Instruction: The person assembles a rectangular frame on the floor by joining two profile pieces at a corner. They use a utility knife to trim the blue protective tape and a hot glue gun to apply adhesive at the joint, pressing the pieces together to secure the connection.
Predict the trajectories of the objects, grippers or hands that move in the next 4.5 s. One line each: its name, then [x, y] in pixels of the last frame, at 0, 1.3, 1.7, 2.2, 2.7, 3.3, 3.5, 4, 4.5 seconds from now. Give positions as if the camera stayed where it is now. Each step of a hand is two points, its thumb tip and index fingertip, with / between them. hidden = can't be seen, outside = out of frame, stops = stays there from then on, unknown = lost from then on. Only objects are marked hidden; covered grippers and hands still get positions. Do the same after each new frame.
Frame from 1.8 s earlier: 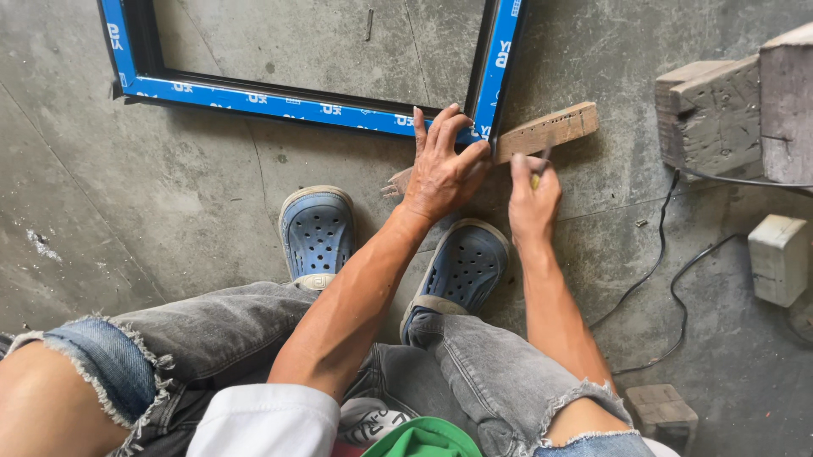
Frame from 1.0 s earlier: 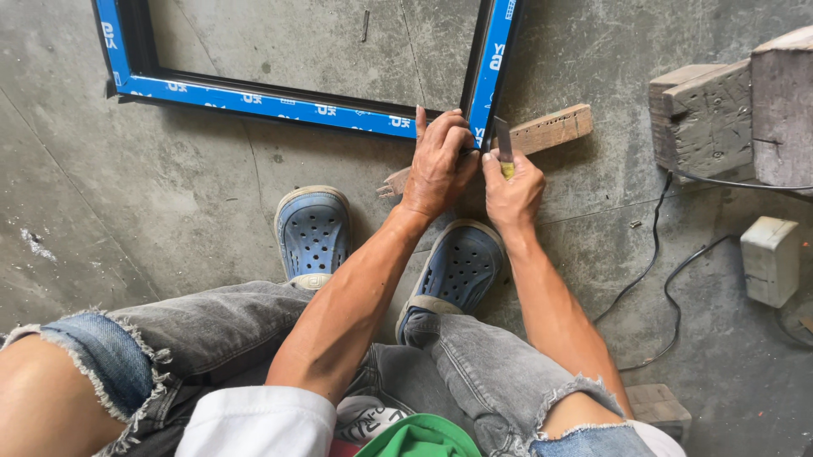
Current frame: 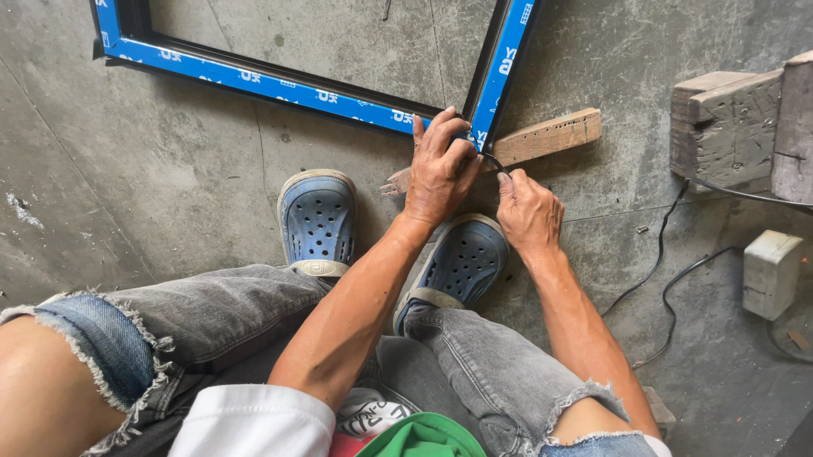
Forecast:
black rectangular frame with blue tape: [292, 89] [292, 89] [292, 89] [292, 89] [292, 89] [292, 89] [292, 89] [306, 89] [321, 128]
left hand: [481, 157]/[472, 158] [483, 158]/[474, 159] [480, 160]/[473, 158] [481, 160]/[472, 158] [478, 156]/[472, 153] [478, 155]/[471, 154] [477, 157]/[470, 157] [454, 154]/[458, 120] [470, 190]/[472, 156]
right hand: [502, 174]/[510, 190] [499, 178]/[513, 191] [497, 178]/[512, 192] [505, 189]/[517, 202] [484, 168]/[495, 165] [471, 183]/[478, 191] [469, 205]/[473, 212] [501, 140]/[502, 130] [508, 166]/[512, 163]

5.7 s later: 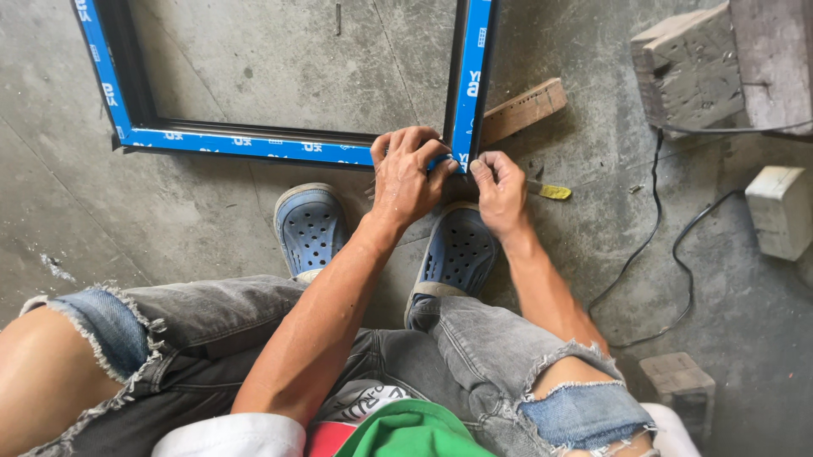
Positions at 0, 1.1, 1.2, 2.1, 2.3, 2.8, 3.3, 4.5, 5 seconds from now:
black rectangular frame with blue tape: [295, 147] [295, 146] [294, 144] [286, 126] [286, 126] [295, 148] [269, 163] [269, 117] [272, 121]
left hand: [456, 166]/[448, 156] [452, 164]/[447, 157] [453, 163]/[446, 157] [452, 152]/[447, 144] [452, 156]/[446, 149] [456, 159]/[441, 155] [479, 90]/[432, 46] [469, 73]/[429, 45] [470, 74]/[430, 46]
right hand: [476, 160]/[474, 167] [497, 19]/[492, 27] [499, 9]/[493, 17] unknown

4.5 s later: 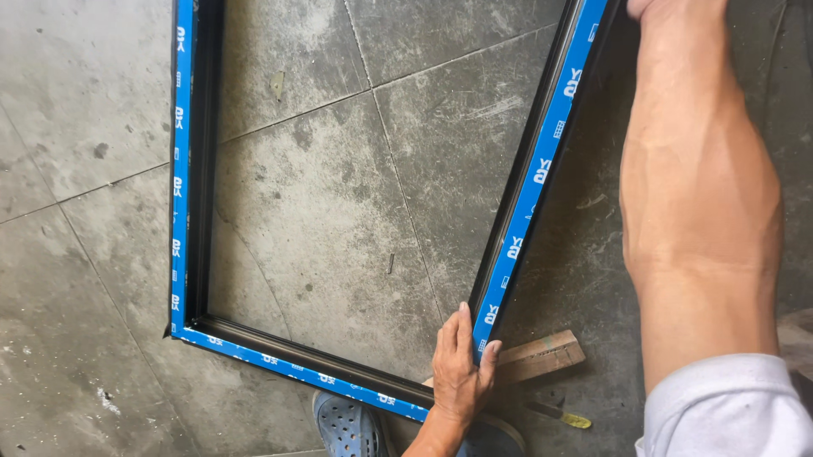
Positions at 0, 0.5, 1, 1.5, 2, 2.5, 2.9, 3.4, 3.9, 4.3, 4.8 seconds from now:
black rectangular frame with blue tape: [318, 374] [319, 377] [317, 381] [316, 378] [310, 363] [330, 362] [339, 360] stops
left hand: [496, 345]/[463, 308] [496, 343]/[463, 306] [491, 347]/[462, 313] [484, 347]/[462, 311] [440, 409]/[430, 374] [468, 428]/[454, 385] [465, 415]/[445, 375] stops

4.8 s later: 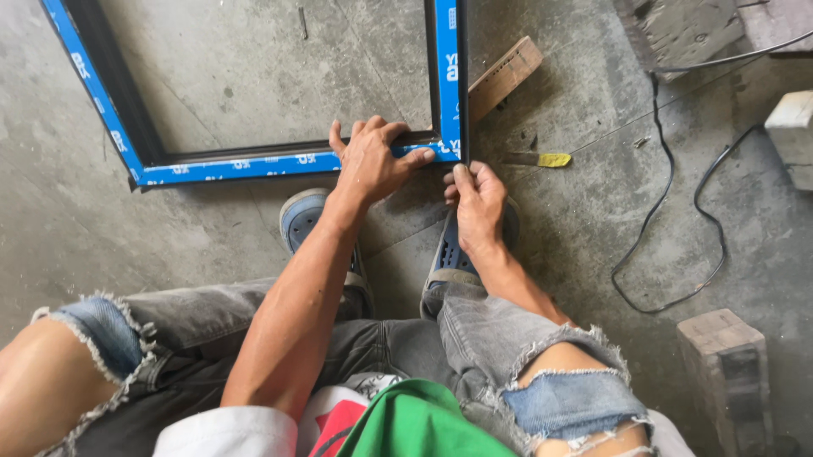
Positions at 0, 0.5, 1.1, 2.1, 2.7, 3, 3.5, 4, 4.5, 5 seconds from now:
orange hot glue gun: hidden hidden hidden outside [533, 232] [532, 226] stops
left hand: [435, 155]/[411, 135] [431, 146]/[410, 135] [454, 169]/[453, 174] [447, 169]/[444, 179] [461, 169]/[442, 171] stops
right hand: [459, 167]/[454, 169] [453, 167]/[452, 173] [471, 153]/[468, 158] outside [526, 237]/[561, 226] [525, 231]/[560, 219] [522, 227]/[557, 215] stops

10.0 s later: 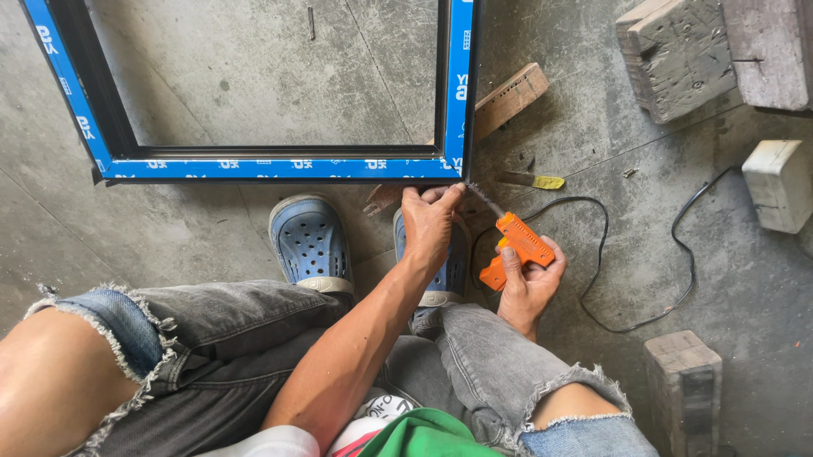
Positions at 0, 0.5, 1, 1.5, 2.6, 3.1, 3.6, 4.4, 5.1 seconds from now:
orange hot glue gun: [518, 241] [519, 241] [520, 242] [593, 201] [595, 152] [595, 152] [595, 152] [595, 152] [600, 146]
right hand: [509, 246]/[545, 237] [509, 246]/[546, 238] [512, 247]/[547, 239] [589, 204]/[612, 200] [473, 174]/[471, 178] [472, 173]/[471, 178] [471, 176]/[469, 180] [544, 188]/[554, 188] [573, 157]/[612, 157]

